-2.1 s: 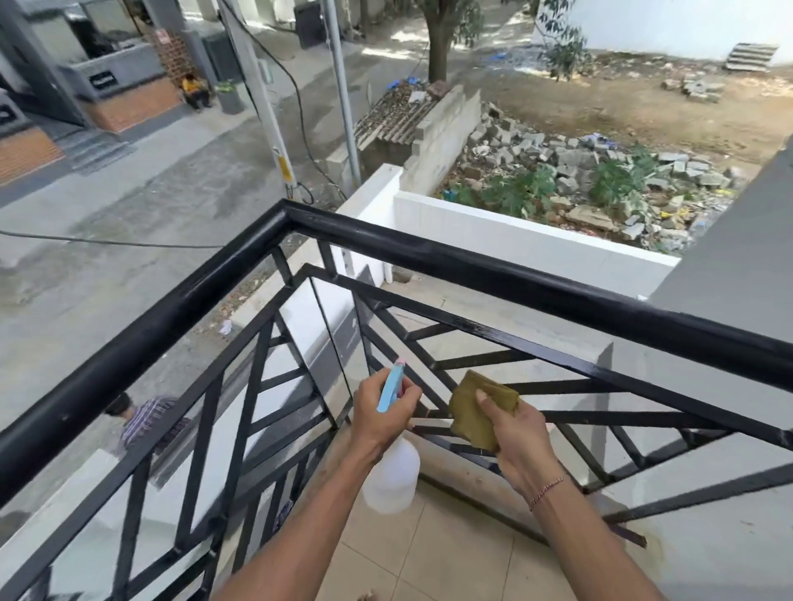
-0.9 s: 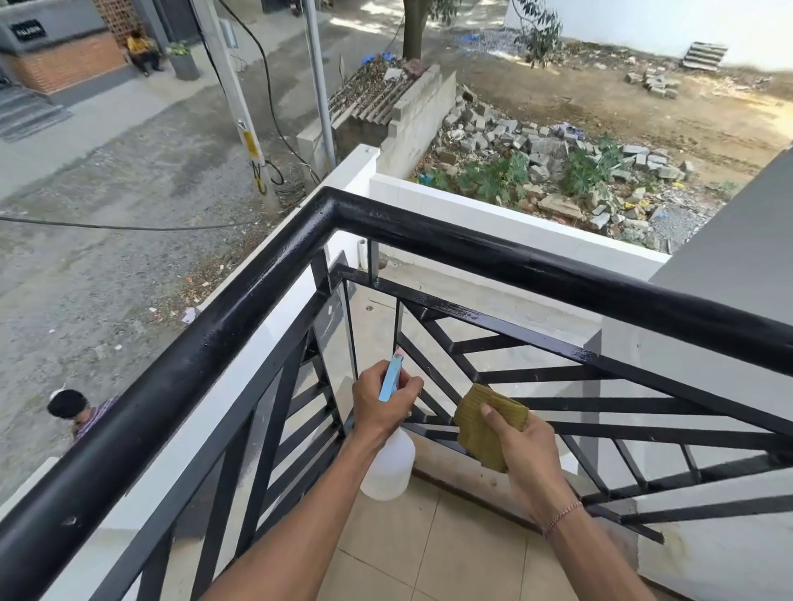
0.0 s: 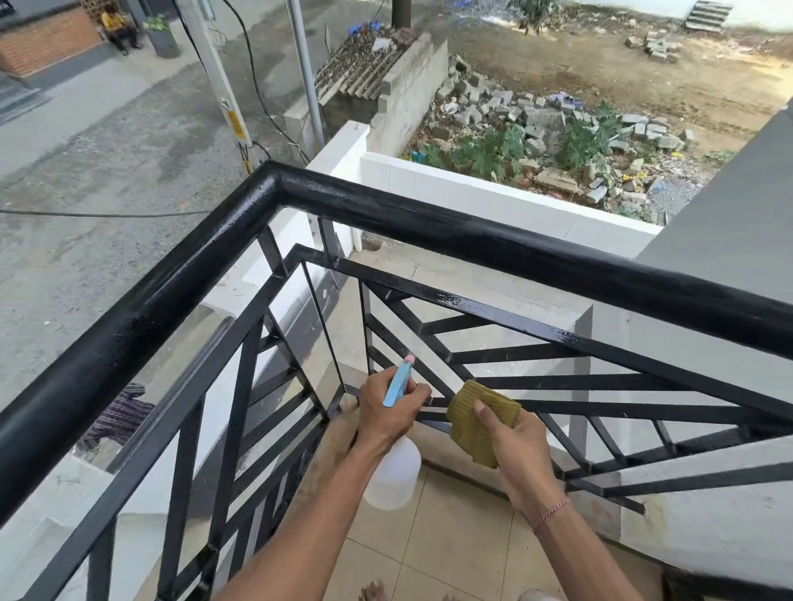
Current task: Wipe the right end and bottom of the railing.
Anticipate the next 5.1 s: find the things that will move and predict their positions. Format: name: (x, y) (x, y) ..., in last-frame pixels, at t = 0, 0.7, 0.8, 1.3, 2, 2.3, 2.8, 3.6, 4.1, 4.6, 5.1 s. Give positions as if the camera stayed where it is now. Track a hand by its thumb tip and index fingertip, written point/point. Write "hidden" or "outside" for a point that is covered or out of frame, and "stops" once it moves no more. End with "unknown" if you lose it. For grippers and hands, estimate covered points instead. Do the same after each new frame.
white spray bottle with blue trigger: (394, 468) (415, 472) (416, 475) (446, 489) (446, 497) (442, 505) (468, 515) (525, 515) (545, 523) (531, 528) (495, 519)
olive-yellow cleaning cloth: (478, 421) (502, 435) (508, 439) (546, 465) (559, 480) (557, 479) (584, 492) (605, 518) (617, 532) (619, 545) (594, 519)
left hand: (425, 387)/(415, 396) (454, 395)/(447, 403) (459, 399)/(453, 406) (495, 416)/(490, 422) (470, 418)/(466, 426) (474, 424)/(467, 437) (518, 445)/(508, 454) (576, 450)/(564, 459) (603, 465)/(591, 470) (572, 461)/(563, 468) (523, 456)/(520, 467)
right hand: (478, 399)/(477, 397) (505, 414)/(504, 410) (511, 418)/(509, 412) (547, 442)/(545, 441) (563, 461)/(562, 455) (560, 459)/(559, 455) (588, 473)/(588, 469) (614, 499)/(614, 491) (625, 513)/(624, 505) (624, 525)/(621, 520) (599, 502)/(598, 497)

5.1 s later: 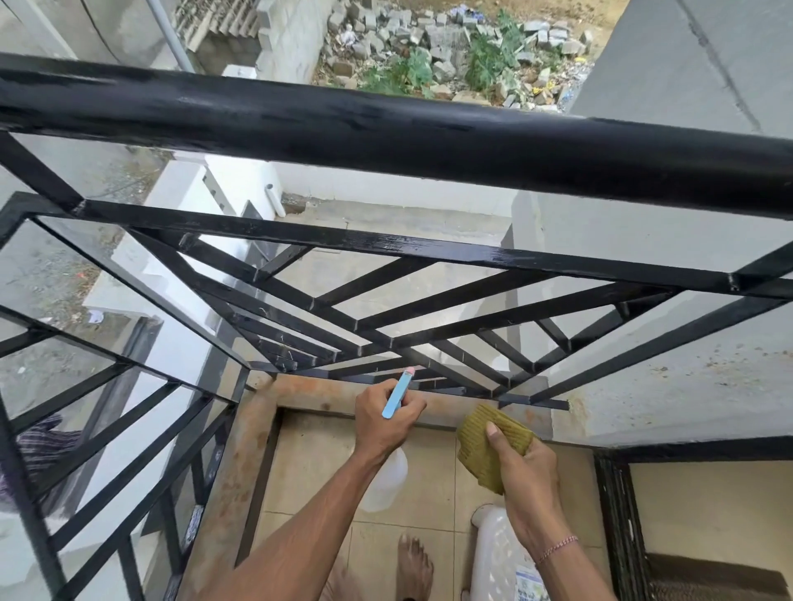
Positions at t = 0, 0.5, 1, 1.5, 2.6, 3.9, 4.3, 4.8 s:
white spray bottle with blue trigger: (387, 475) (370, 476) (402, 457) (381, 445) (379, 451) (373, 432) (355, 426) (330, 436)
olive-yellow cleaning cloth: (489, 445) (477, 388) (558, 299) (453, 320) (563, 295) (499, 325) (469, 331) (415, 337)
left hand: (414, 396)/(408, 410) (405, 397)/(395, 407) (448, 383)/(440, 388) (417, 374)/(413, 378) (420, 381)/(417, 384) (414, 370)/(409, 371) (399, 369)/(391, 369) (373, 371)/(364, 372)
right hand: (492, 425)/(492, 420) (487, 374)/(484, 369) (574, 295)/(580, 277) (445, 355)/(444, 314) (567, 330)/(588, 288) (453, 335)/(472, 305) (430, 347)/(440, 317) (396, 364)/(384, 325)

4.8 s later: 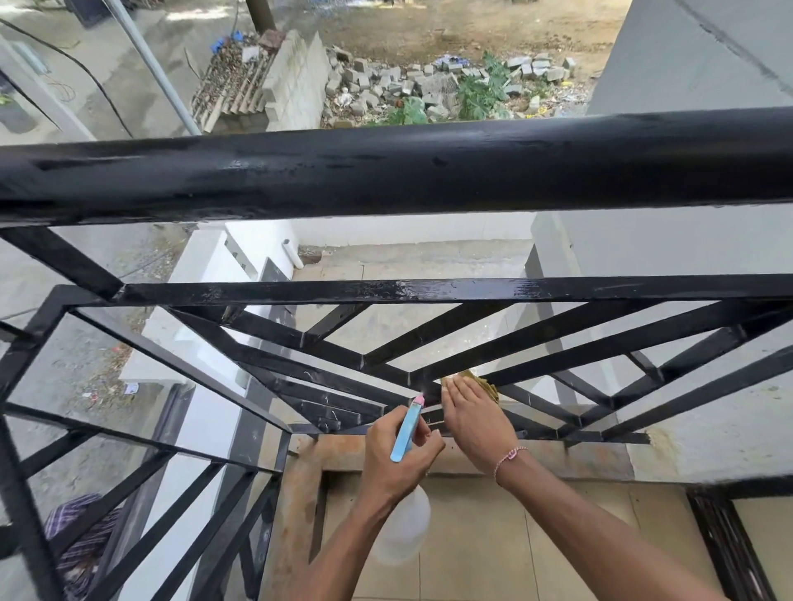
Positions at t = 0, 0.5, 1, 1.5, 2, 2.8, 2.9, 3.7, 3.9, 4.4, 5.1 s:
white spray bottle with blue trigger: (404, 518) (396, 517) (387, 537) (421, 529) (437, 530) (355, 553) (337, 554) (322, 530) (318, 532) (328, 523) (267, 533)
olive-yellow cleaning cloth: (477, 384) (462, 343) (440, 369) (528, 320) (554, 336) (439, 381) (432, 389) (391, 349) (371, 344) (465, 311) (289, 342)
left hand: (440, 432)/(430, 434) (417, 431)/(410, 435) (396, 446)/(392, 450) (435, 436)/(430, 438) (446, 435)/(441, 437) (378, 458)/(374, 456) (364, 461)/(361, 457) (346, 433)/(341, 433) (346, 434)/(342, 431) (366, 423)/(364, 418) (303, 424)/(294, 423)
right hand: (460, 418)/(439, 374) (487, 377)/(471, 337) (405, 397)/(406, 357) (546, 363)/(517, 307) (502, 370)/(507, 313) (424, 415)/(400, 379) (420, 434)/(408, 411) (351, 392)/(356, 340) (369, 383)/(354, 333) (456, 368)/(449, 301) (310, 360)/(292, 308)

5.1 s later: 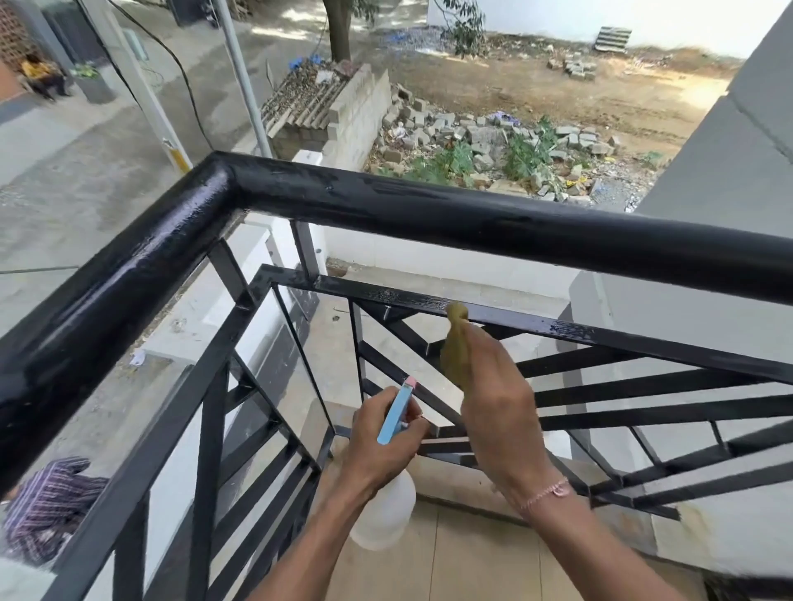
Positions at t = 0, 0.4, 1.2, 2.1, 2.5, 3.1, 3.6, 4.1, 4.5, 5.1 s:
white spray bottle with blue trigger: (387, 504) (383, 514) (356, 505) (317, 515) (320, 517) (329, 507) (326, 530) (363, 507) (377, 524) (384, 534)
olive-yellow cleaning cloth: (455, 346) (437, 326) (442, 332) (355, 312) (479, 302) (400, 293) (405, 375) (443, 465) (461, 477) (464, 473)
left hand: (423, 418)/(417, 415) (422, 427)/(416, 422) (398, 406)/(395, 408) (351, 401)/(343, 404) (353, 406)/(348, 406) (359, 400)/(355, 401) (355, 421)/(353, 427) (382, 421)/(370, 423) (396, 433)/(385, 442) (413, 449)/(404, 455)
right hand: (469, 364)/(465, 319) (428, 367)/(437, 335) (431, 382)/(439, 338) (375, 371)/(359, 308) (510, 359)/(485, 292) (415, 323)/(415, 273) (423, 405)/(404, 367) (460, 471)/(442, 437) (475, 482)/(459, 448) (478, 476)/(462, 442)

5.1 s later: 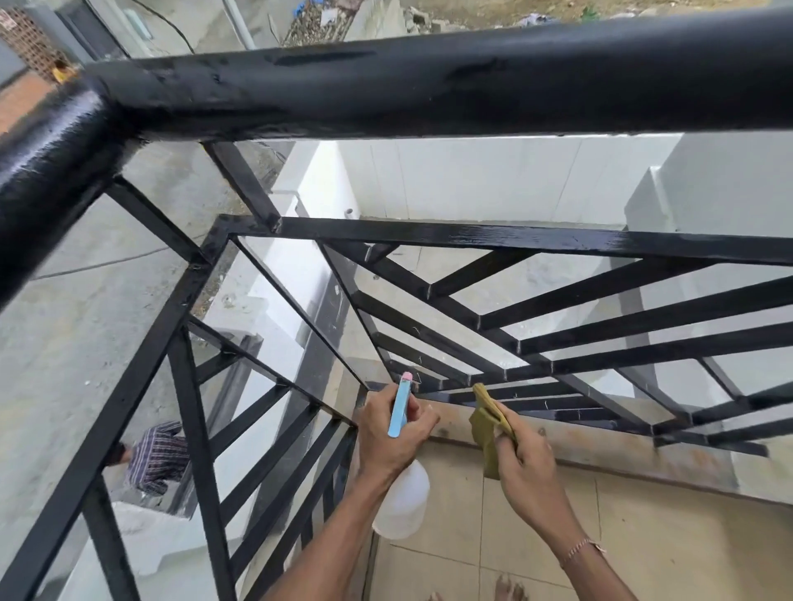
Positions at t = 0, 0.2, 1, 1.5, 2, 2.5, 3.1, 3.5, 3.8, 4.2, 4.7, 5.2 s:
white spray bottle with blue trigger: (403, 494) (408, 499) (453, 493) (473, 505) (434, 508) (414, 502) (400, 481) (401, 482) (402, 458) (369, 464) (372, 474) (382, 474)
olive-yellow cleaning cloth: (488, 427) (494, 435) (534, 448) (549, 454) (522, 454) (481, 425) (469, 413) (457, 387) (444, 341) (368, 306) (430, 342) (490, 369)
left hand: (430, 405)/(421, 412) (437, 408)/(430, 417) (492, 423)/(484, 428) (511, 432)/(498, 437) (454, 427)/(446, 433) (432, 422)/(425, 426) (410, 410)/(396, 413) (417, 405)/(406, 410) (413, 384)/(403, 389) (380, 388)/(369, 384) (380, 399)/(377, 403) (397, 397)/(390, 405)
right hand: (505, 429)/(485, 394) (510, 439)/(489, 404) (547, 449)/(534, 415) (560, 455)/(548, 424) (534, 452)/(526, 420) (491, 423)/(476, 404) (478, 410)/(462, 402) (467, 387)/(462, 368) (448, 368)/(453, 332) (364, 342)/(372, 283) (447, 381)/(432, 327) (489, 400)/(496, 353)

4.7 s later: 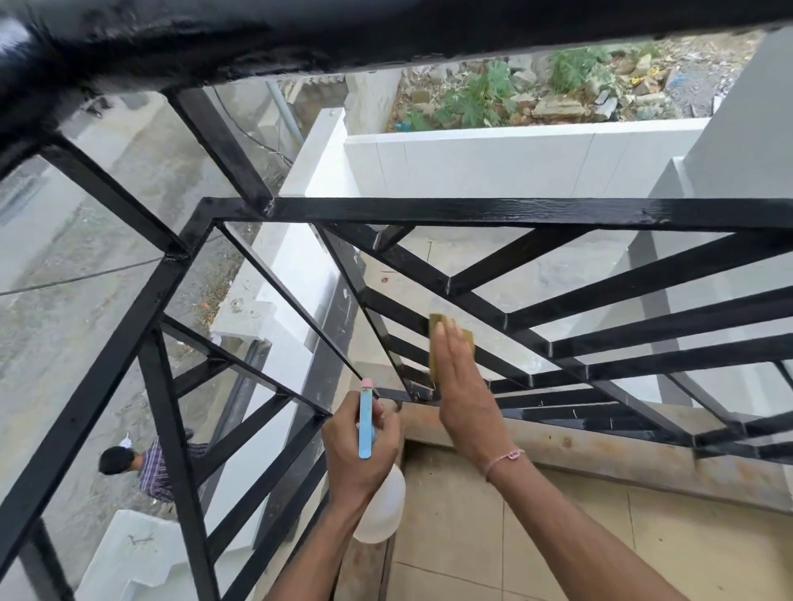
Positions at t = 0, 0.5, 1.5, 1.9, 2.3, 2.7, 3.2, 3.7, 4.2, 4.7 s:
white spray bottle with blue trigger: (382, 499) (394, 499) (367, 496) (365, 494) (354, 478) (367, 486) (398, 496) (405, 489) (395, 484) (411, 486)
olive-yellow cleaning cloth: (446, 344) (514, 374) (394, 335) (441, 383) (378, 346) (368, 342) (480, 380) (449, 392) (416, 375) (408, 370)
left hand: (390, 410)/(386, 416) (410, 408)/(402, 417) (384, 402)/(372, 399) (376, 411)/(368, 413) (364, 401)/(355, 404) (372, 411)/(361, 408) (402, 425)/(397, 426) (410, 423)/(407, 427) (391, 418)/(392, 425) (412, 425)/(409, 430)
right hand: (466, 389)/(448, 326) (514, 410)/(520, 356) (405, 373)/(387, 322) (444, 386)/(455, 351) (386, 350)/(381, 331) (368, 361)/(383, 315) (487, 420)/(489, 379) (441, 424)/(456, 386) (420, 403)/(413, 364) (418, 380)/(409, 376)

